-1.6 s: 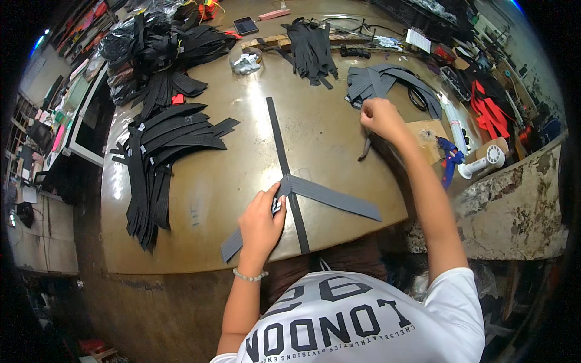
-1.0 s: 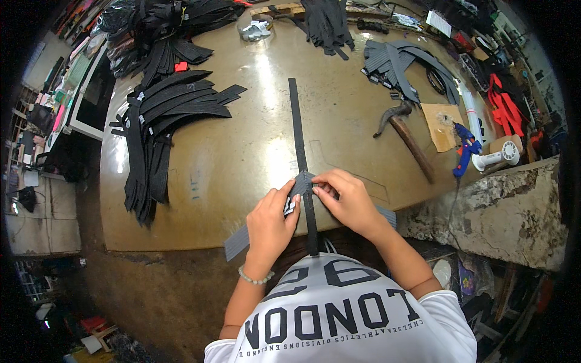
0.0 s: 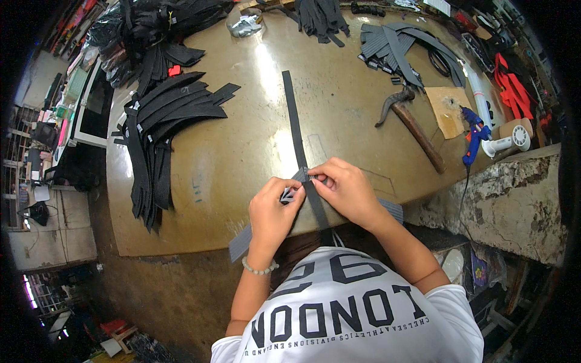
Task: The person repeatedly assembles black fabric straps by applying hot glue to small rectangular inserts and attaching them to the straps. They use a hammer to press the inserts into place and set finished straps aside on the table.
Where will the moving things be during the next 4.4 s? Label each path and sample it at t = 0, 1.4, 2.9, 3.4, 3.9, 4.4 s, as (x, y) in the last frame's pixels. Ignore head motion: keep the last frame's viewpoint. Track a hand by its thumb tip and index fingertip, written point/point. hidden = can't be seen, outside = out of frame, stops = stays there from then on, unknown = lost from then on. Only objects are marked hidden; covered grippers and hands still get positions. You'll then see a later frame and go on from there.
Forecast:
narrow black strap: (301, 162) (299, 145) (317, 126) (325, 140) (312, 179) (311, 179)
gray V-shaped elastic strap: (302, 175) (310, 178) (305, 154) (334, 182) (299, 177) (317, 171)
bunch of small white labels: (287, 195) (300, 191) (317, 206) (304, 188) (294, 181) (296, 184)
left hand: (303, 191)/(295, 187) (307, 186)/(304, 168) (331, 197)/(334, 194) (318, 184)/(311, 181) (302, 175)/(299, 165) (302, 185)/(308, 164)
right hand: (315, 185)/(312, 173) (349, 184)/(338, 171) (313, 163)/(315, 169) (320, 165)/(307, 147) (317, 172)/(308, 155) (326, 211)/(318, 204)

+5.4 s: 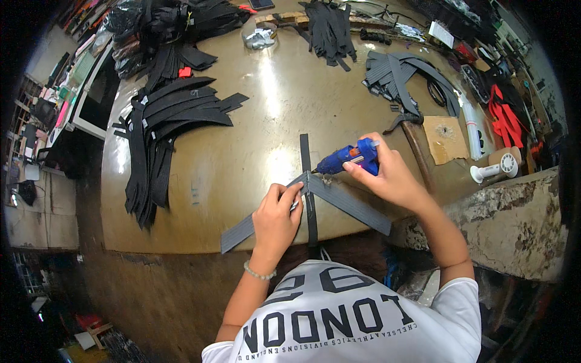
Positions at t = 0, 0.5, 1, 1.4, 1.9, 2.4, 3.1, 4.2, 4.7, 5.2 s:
blue hot glue gun: (350, 159) (345, 177) (455, 137) (456, 152) stops
bunch of small white labels: (295, 203) (295, 202) (260, 193) (266, 196) (280, 202) (273, 207) (273, 218) (274, 221) (276, 217) (278, 189)
small printed label: hidden hidden hidden hidden hidden (288, 218) (297, 217) (309, 214) (308, 208) (301, 185)
left hand: (297, 197)/(299, 187) (298, 197)/(300, 186) (276, 187)/(260, 164) (254, 182)/(251, 158) (287, 189)/(263, 160) (276, 184)/(260, 155) (283, 207)/(291, 206) (302, 215)/(299, 208) (299, 208)/(295, 202) (294, 185)/(287, 185)
right hand: (348, 168)/(359, 145) (342, 186)/(355, 165) (451, 137)/(455, 141) (337, 212)/(337, 206) (300, 201)/(297, 194) (295, 238)/(295, 231) (306, 211)/(300, 208) (316, 216)/(310, 208) (314, 207)/(310, 202) (305, 182)/(312, 183)

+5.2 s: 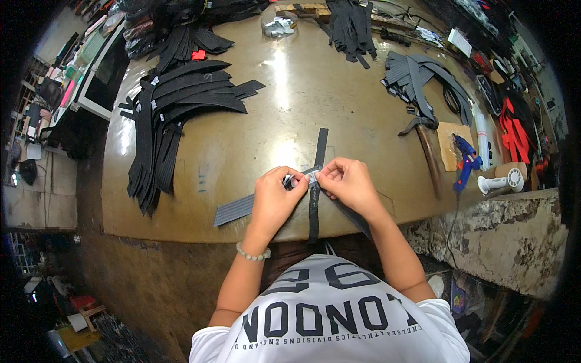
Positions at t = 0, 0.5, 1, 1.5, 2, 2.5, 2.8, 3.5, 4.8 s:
wooden-handled hammer: (428, 150) (428, 150) (428, 150) (428, 150) (428, 150) (427, 147) (338, 182) (423, 160) (427, 157)
narrow black strap: (314, 191) (314, 191) (314, 191) (337, 175) (329, 173) (327, 145) (327, 145) (339, 156) hidden
gray V-shaped elastic strap: (316, 172) (316, 172) (316, 172) (318, 179) (319, 180) (318, 178) (318, 178) (328, 175) (149, 88)
bunch of small white labels: (289, 181) (287, 178) (293, 181) (295, 184) (294, 183) (293, 182) (285, 193) hidden hidden
small printed label: (312, 179) (312, 178) (315, 176) (311, 176) (310, 177) (309, 179) (309, 179) (318, 175) (148, 95)
left hand: (306, 179)/(298, 178) (306, 178)/(297, 180) (306, 180)/(302, 176) (308, 181)/(307, 174) (316, 183)/(314, 167) (304, 179)/(303, 162) (295, 187)/(292, 177) (302, 177)/(300, 171) (319, 45)/(307, 46)
right hand: (316, 176)/(323, 178) (317, 177)/(324, 178) (326, 202)/(341, 191) (323, 169)/(320, 165) (322, 160)/(325, 157) (420, 148)/(427, 147) (338, 195)/(349, 197) (418, 162)/(426, 158) (412, 169)/(423, 161)

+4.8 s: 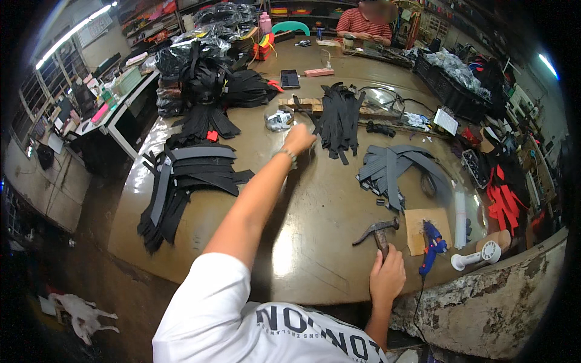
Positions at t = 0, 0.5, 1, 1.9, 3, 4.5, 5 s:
blue hot glue gun: (433, 245) (433, 245) (433, 245) (436, 227) (310, 224) hidden (433, 245)
narrow black strap: (313, 127) (286, 215) (287, 230) stops
gray V-shaped elastic strap: hidden hidden hidden hidden hidden (397, 158) (379, 116)
bunch of small white labels: hidden (255, 262) (267, 295) (267, 306) stops
left hand: (313, 138)/(303, 137) (273, 257)/(271, 262) (281, 294)/(278, 288) (282, 306)/(282, 294) stops
right hand: (379, 253)/(391, 246) (281, 246)/(273, 249) (290, 175)/(294, 170) (426, 230)/(435, 227) (309, 237)/(318, 217) (406, 161)/(398, 151) (386, 136)/(392, 121)

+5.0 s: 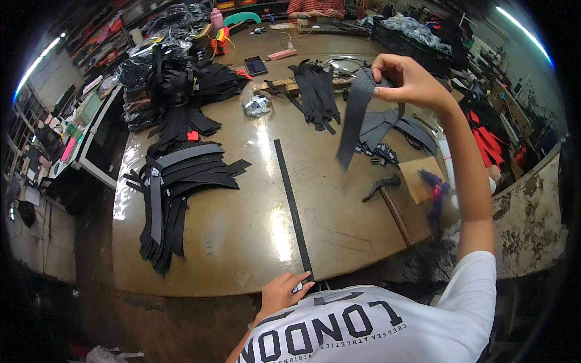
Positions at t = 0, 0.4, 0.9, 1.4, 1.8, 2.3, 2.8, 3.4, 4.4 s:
gray V-shaped elastic strap: (365, 80) (284, 213) (296, 221) stops
bunch of small white labels: (298, 288) (301, 288) (302, 289) (316, 281) hidden hidden hidden hidden hidden
left hand: (313, 284)/(308, 273) (314, 286)/(310, 274) (314, 285)/(311, 273) (323, 282)/(319, 269) (300, 229)/(294, 216) (298, 236)/(294, 218) (300, 241)/(297, 224) (298, 232)/(295, 216) (290, 233)/(292, 217)
right hand: (376, 96)/(378, 82) (291, 216)/(285, 204) (304, 224)/(303, 213) (309, 221)/(305, 211) (315, 222)/(303, 211) (317, 232)/(304, 215) (315, 237)/(301, 220) (342, 211)/(342, 193) (348, 234)/(352, 224)

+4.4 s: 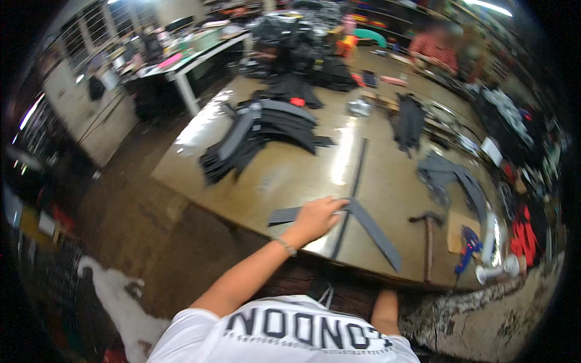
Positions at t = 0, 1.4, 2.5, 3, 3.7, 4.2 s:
blue hot glue gun: (468, 247) (468, 247) (382, 195) (377, 221) (473, 242) (473, 242)
bunch of small white labels: hidden (320, 203) (329, 218) (328, 219) stops
small dark rectangular insert: hidden hidden hidden hidden (433, 196) (391, 217)
left hand: (336, 215)/(345, 203) (328, 202)/(329, 197) (335, 215)/(341, 207) (335, 214)/(341, 207) (335, 215)/(338, 208) (339, 215)/(344, 209)
right hand: (374, 260)/(381, 253) (419, 304)/(414, 308) (379, 203)/(390, 195) (375, 228)/(385, 219) (439, 201)/(441, 199) (389, 216)/(395, 216)

